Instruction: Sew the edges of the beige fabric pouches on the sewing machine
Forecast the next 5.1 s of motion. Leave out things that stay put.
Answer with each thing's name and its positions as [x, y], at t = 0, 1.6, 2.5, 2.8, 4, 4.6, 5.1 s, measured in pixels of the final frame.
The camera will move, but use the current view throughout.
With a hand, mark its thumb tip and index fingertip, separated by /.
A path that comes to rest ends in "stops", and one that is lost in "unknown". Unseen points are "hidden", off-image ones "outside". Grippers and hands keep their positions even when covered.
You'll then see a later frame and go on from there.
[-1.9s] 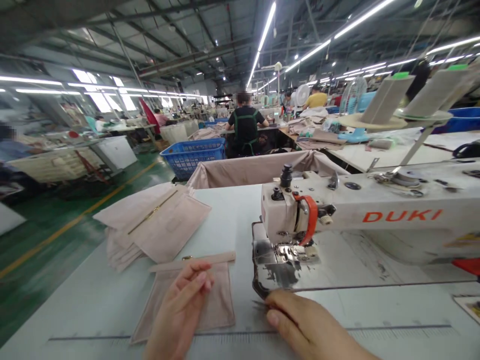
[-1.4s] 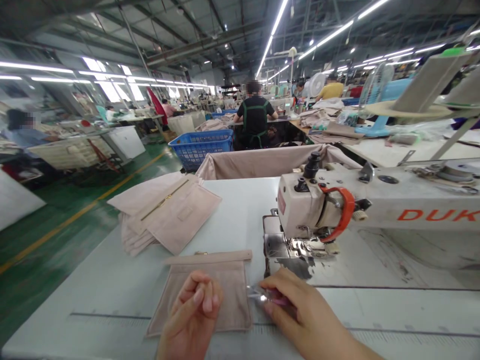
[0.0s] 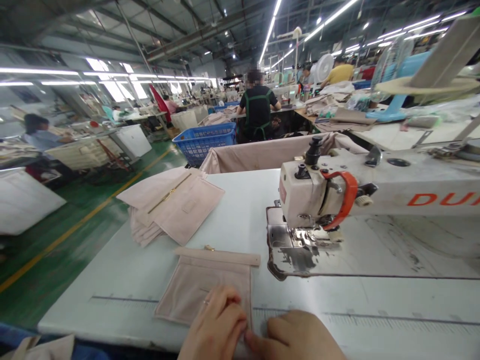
pink thread snips: hidden [393, 260] [412, 261] stops
beige fabric pouch: [210, 288] [209, 293] [244, 241] [262, 231] [267, 236] [269, 229] [268, 229]
left hand: [233, 322]/[243, 326] [219, 309]/[239, 293] [257, 241]/[264, 230] [275, 236]/[286, 234] [280, 245]/[292, 240] [291, 259]/[302, 256] unknown
right hand: [252, 353]/[249, 340] [386, 276]/[381, 258] [310, 265]/[295, 264] [312, 264]/[289, 247] [314, 271]/[294, 260] [318, 269]/[299, 263] [320, 269]/[301, 264]

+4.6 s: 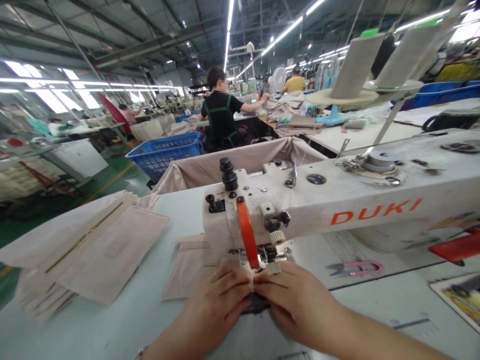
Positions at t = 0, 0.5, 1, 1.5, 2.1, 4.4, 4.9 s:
beige fabric pouch: [204, 270] [205, 270] [203, 252] [204, 250] [227, 311] [228, 325] [227, 302]
right hand: [272, 299]/[253, 297] [275, 297]/[255, 296] [271, 288]/[256, 282] [270, 288]/[252, 275] [269, 297]/[250, 293] outside unknown

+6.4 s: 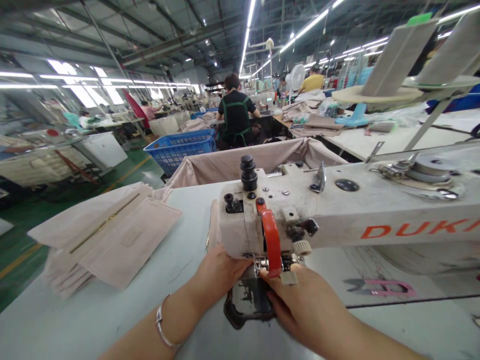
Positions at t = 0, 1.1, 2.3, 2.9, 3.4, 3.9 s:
beige fabric pouch: [225, 245] [223, 316] [211, 282] [213, 258] [211, 270] [213, 262]
right hand: [275, 289]/[262, 278] [280, 311]/[273, 313] [283, 302]/[268, 299] [288, 269]/[291, 280] [271, 290]/[265, 298] [273, 277]/[269, 286]

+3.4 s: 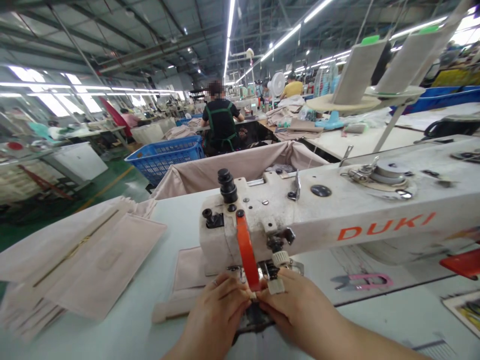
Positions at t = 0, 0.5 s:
left hand: [247, 297]/[256, 301] [242, 279]/[248, 286]
right hand: [263, 299]/[258, 307] [265, 284]/[262, 294]

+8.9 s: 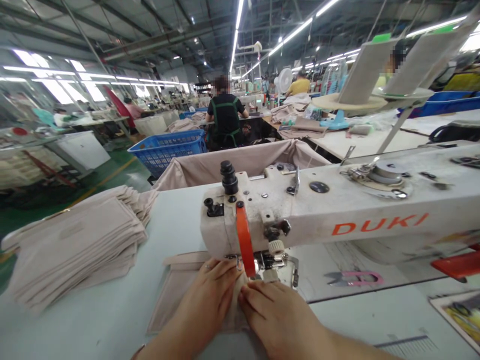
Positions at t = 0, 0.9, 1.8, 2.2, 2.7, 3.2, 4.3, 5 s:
beige fabric pouch: [201, 295] [202, 296] [202, 279] [202, 278] [201, 278] [202, 275] [200, 259] [200, 253]
left hand: [228, 285]/[247, 270] [229, 316]/[249, 293] [235, 298]/[252, 285] [241, 308]/[255, 305] [242, 309]/[257, 303] [243, 304]/[254, 303] [241, 280]/[253, 280] [231, 265]/[245, 273]
right hand: [243, 323]/[243, 310] [272, 275]/[275, 277] [257, 320]/[249, 317] [264, 321]/[253, 320] [264, 318]/[251, 312] [270, 316]/[255, 315] [268, 300]/[261, 305] [264, 297]/[258, 300]

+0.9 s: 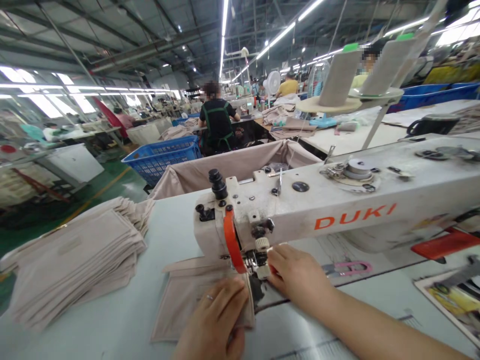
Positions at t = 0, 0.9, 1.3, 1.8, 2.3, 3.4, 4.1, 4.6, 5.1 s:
beige fabric pouch: [203, 298] [202, 282] [202, 281] [202, 280] [202, 278] [200, 263] [199, 256] [185, 290] [224, 321]
left hand: [230, 314]/[248, 291] [236, 297]/[251, 283] [241, 306]/[254, 302] [242, 307]/[256, 300] [242, 302]/[253, 300] [239, 279]/[251, 278] [230, 266]/[244, 272] [226, 282]/[239, 279] [234, 283]/[250, 285]
right hand: [270, 273]/[272, 274] [257, 316]/[249, 314] [263, 316]/[253, 317] [263, 313]/[251, 309] [269, 310]/[255, 312] [267, 297]/[260, 302] [263, 293]/[258, 298] [261, 292]/[252, 289] [257, 314]/[238, 296]

